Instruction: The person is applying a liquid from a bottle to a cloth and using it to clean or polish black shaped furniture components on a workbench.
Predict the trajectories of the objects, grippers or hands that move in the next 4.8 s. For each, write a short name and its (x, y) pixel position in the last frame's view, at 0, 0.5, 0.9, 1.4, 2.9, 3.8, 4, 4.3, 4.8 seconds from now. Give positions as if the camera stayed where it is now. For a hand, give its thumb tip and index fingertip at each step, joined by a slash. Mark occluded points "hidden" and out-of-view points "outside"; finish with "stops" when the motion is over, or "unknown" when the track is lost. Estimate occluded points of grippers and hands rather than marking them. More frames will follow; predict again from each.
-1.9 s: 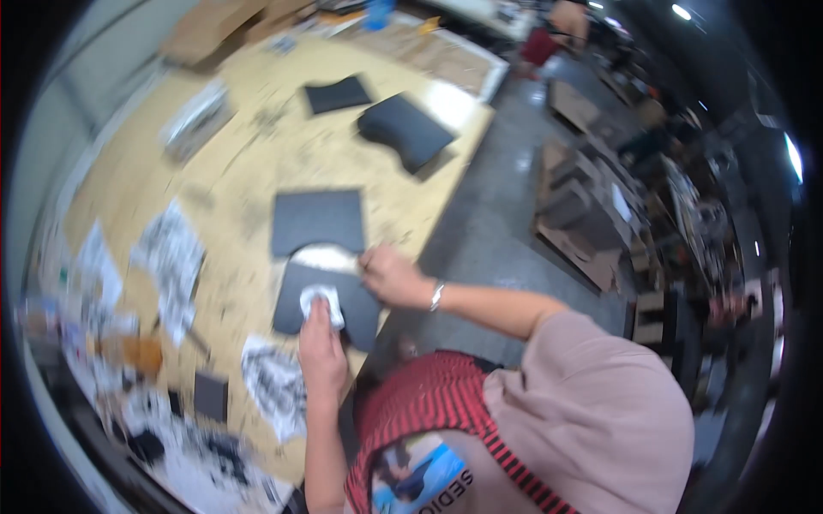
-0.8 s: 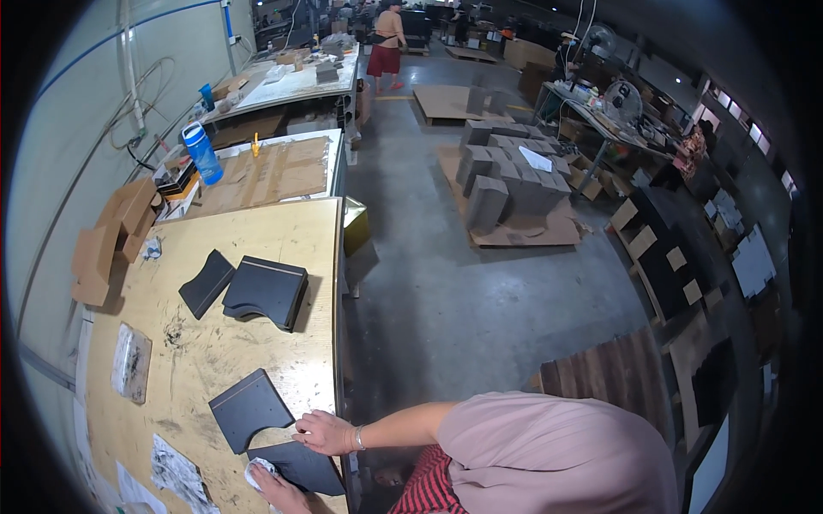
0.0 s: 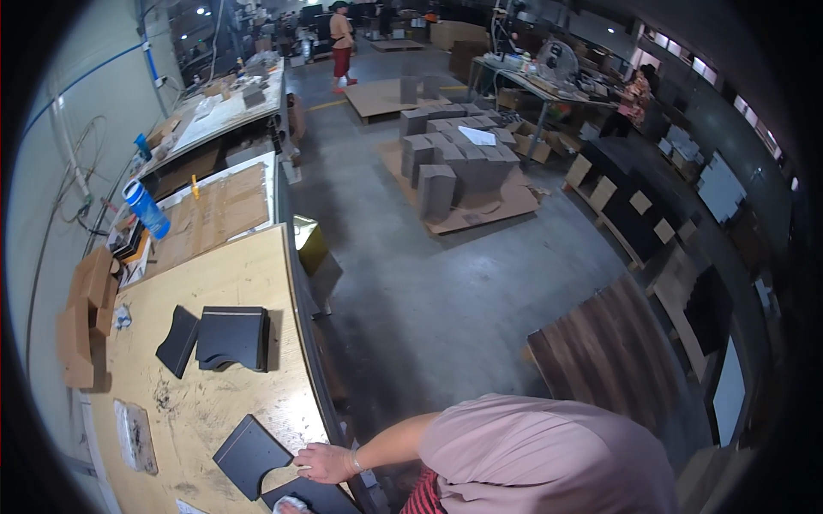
stained white rag: (291, 508) outside outside outside outside outside outside (316, 493) hidden
left hand: (305, 512)/(285, 505) (288, 511)/(271, 504) (305, 513)/(284, 506) outside/(305, 513) outside (316, 508)/(297, 500) (325, 503)/(309, 499) (324, 497)/(308, 490) (304, 499)/(287, 489)

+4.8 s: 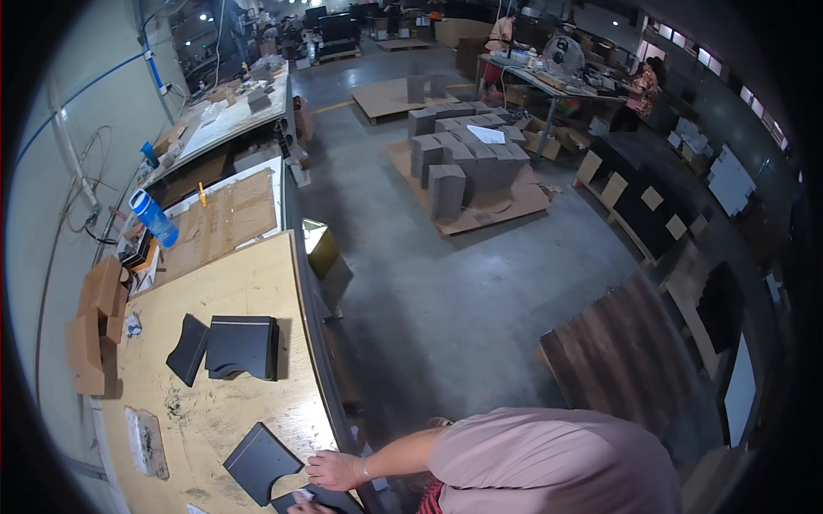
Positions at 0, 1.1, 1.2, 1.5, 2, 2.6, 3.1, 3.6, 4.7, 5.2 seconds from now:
left hand: (314, 503)/(297, 493) outside outside outside/(328, 513) outside outside outside outside outside/(320, 510) outside
right hand: (323, 486)/(318, 480) (323, 493)/(322, 487) (327, 492)/(326, 487) (323, 474)/(319, 470) (328, 478)/(315, 477) (325, 476)/(313, 474) (321, 497)/(299, 482) stops

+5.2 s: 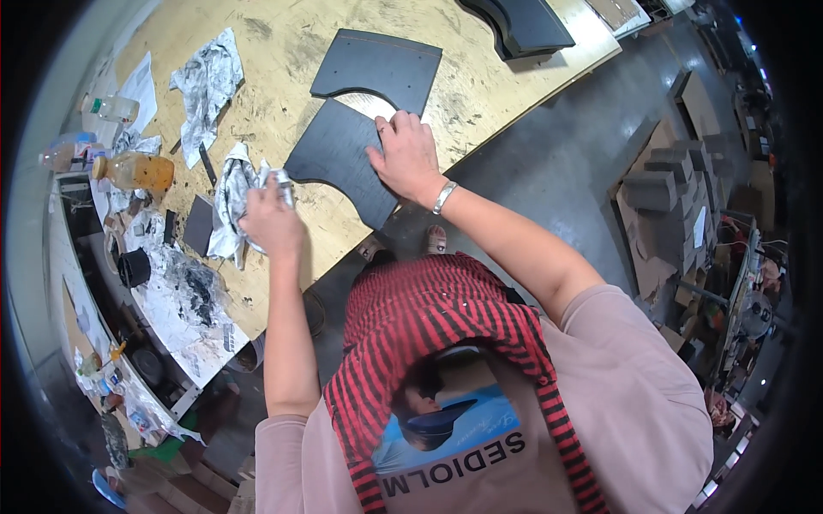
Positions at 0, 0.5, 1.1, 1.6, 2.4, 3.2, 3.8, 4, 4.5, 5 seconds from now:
black curved furniture panel: (346, 157) (354, 153) (401, 121) (391, 170) (486, 152) (498, 169) (481, 186) (485, 179) (460, 127) hidden
stained white rag: (240, 202) (237, 204) (234, 212) (326, 230) (275, 220) (284, 198) (278, 223) (270, 263) (253, 262) (253, 262)
thin dark metal blade: (207, 164) (207, 164) (207, 164) (207, 164) (207, 164) (207, 164) (207, 164) (207, 164) (203, 153) (269, 144)
left hand: (278, 195)/(275, 177) (249, 207)/(241, 195) (290, 186)/(284, 169) (400, 188)/(414, 170) (288, 169)/(273, 155) (318, 167)/(278, 148) (277, 189)/(265, 168) (263, 212)/(247, 207) (197, 163)/(194, 160) (264, 155)/(261, 149)
right hand: (368, 152)/(377, 121) (344, 187)/(342, 135) (438, 87)/(367, 95) (419, 152)/(406, 164) (537, 120)/(449, 123) (544, 144)/(463, 148) (526, 155)/(444, 161) (528, 149)/(447, 159) (500, 107)/(452, 104) unknown

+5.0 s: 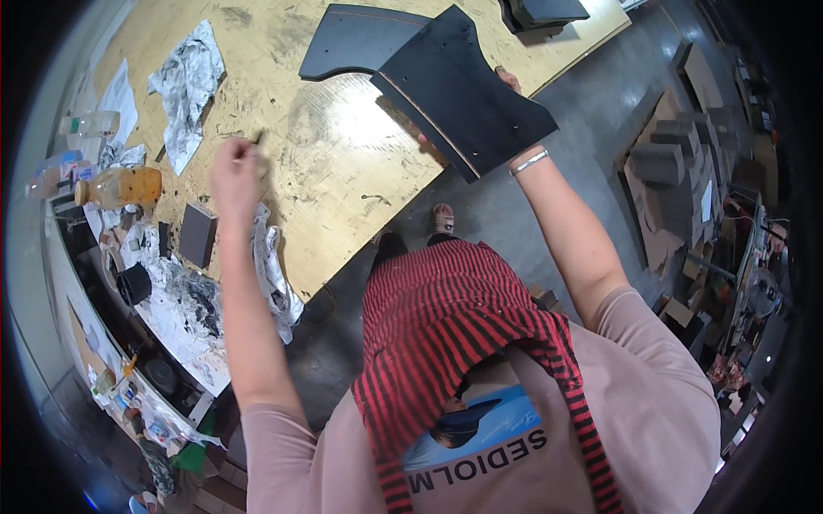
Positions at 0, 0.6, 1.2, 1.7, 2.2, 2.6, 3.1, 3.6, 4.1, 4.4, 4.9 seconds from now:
thin dark metal blade: (253, 145) (288, 171) (275, 165) (286, 181) (280, 177) (244, 196) stops
plastic bottle of amber liquid: (121, 188) (121, 188) (121, 188) (121, 188) (121, 188) (121, 188) (124, 174) (216, 192) (204, 205) (148, 179) (112, 201)
left hand: (249, 157)/(246, 151) (282, 173)/(279, 166) (271, 165)/(270, 155) (280, 182)/(280, 172) (275, 181)/(274, 175) (172, 191)/(152, 193) (140, 177)/(110, 179) (208, 216)/(219, 168) (194, 228)/(205, 180) (168, 195)/(140, 169) (122, 207)/(107, 215)

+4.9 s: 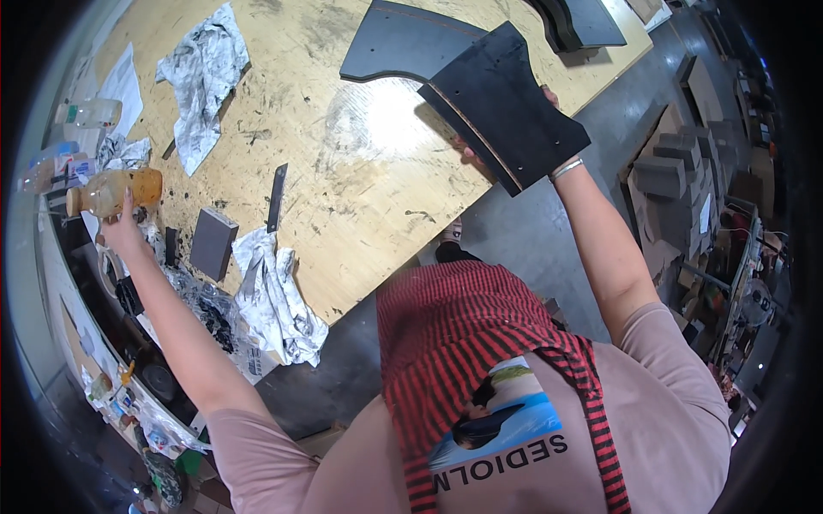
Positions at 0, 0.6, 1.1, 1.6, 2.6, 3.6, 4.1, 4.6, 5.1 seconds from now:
black curved furniture panel: (502, 109) hidden hidden hidden (494, 106) (490, 105) (485, 106) (497, 108) (493, 108)
thin dark metal blade: (275, 198) (280, 183) (321, 175) (329, 198) (356, 195) (386, 198) (360, 172) (357, 198) (341, 181)
left hand: (127, 198)/(110, 206) (276, 191)/(269, 184) (313, 181)/(314, 167) (317, 200)/(319, 191) (339, 197)/(340, 198) (361, 199)/(364, 203) (359, 184)/(360, 188) (336, 208)/(341, 209) (323, 185)/(327, 187)

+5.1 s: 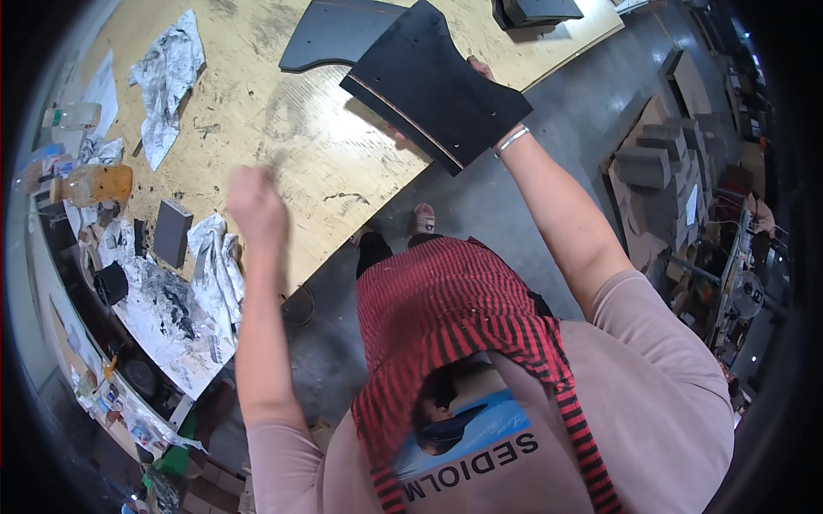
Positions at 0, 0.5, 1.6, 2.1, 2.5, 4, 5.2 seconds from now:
black curved furniture panel: (433, 89) (436, 88) (433, 86) (427, 92) (427, 92) (374, 33) (339, 28)
thin dark metal blade: (275, 170) (309, 167) (343, 195) (318, 190) (329, 228) (276, 206) (199, 167)
smudged white cloth: (167, 81) (167, 81) (167, 81) (167, 81) (167, 81) (167, 81) (160, 146)
left hand: (264, 175)/(268, 178) (300, 178)/(299, 184) (325, 199)/(324, 199) (317, 207)/(319, 206) (326, 224)/(324, 211) (266, 206)/(261, 194) (189, 159)/(178, 145)
right hand: (475, 57)/(456, 62) (463, 56)/(440, 63) (459, 57)/(443, 65) (444, 66)/(437, 56) (450, 60)/(434, 54) outside (193, 156)/(192, 140)

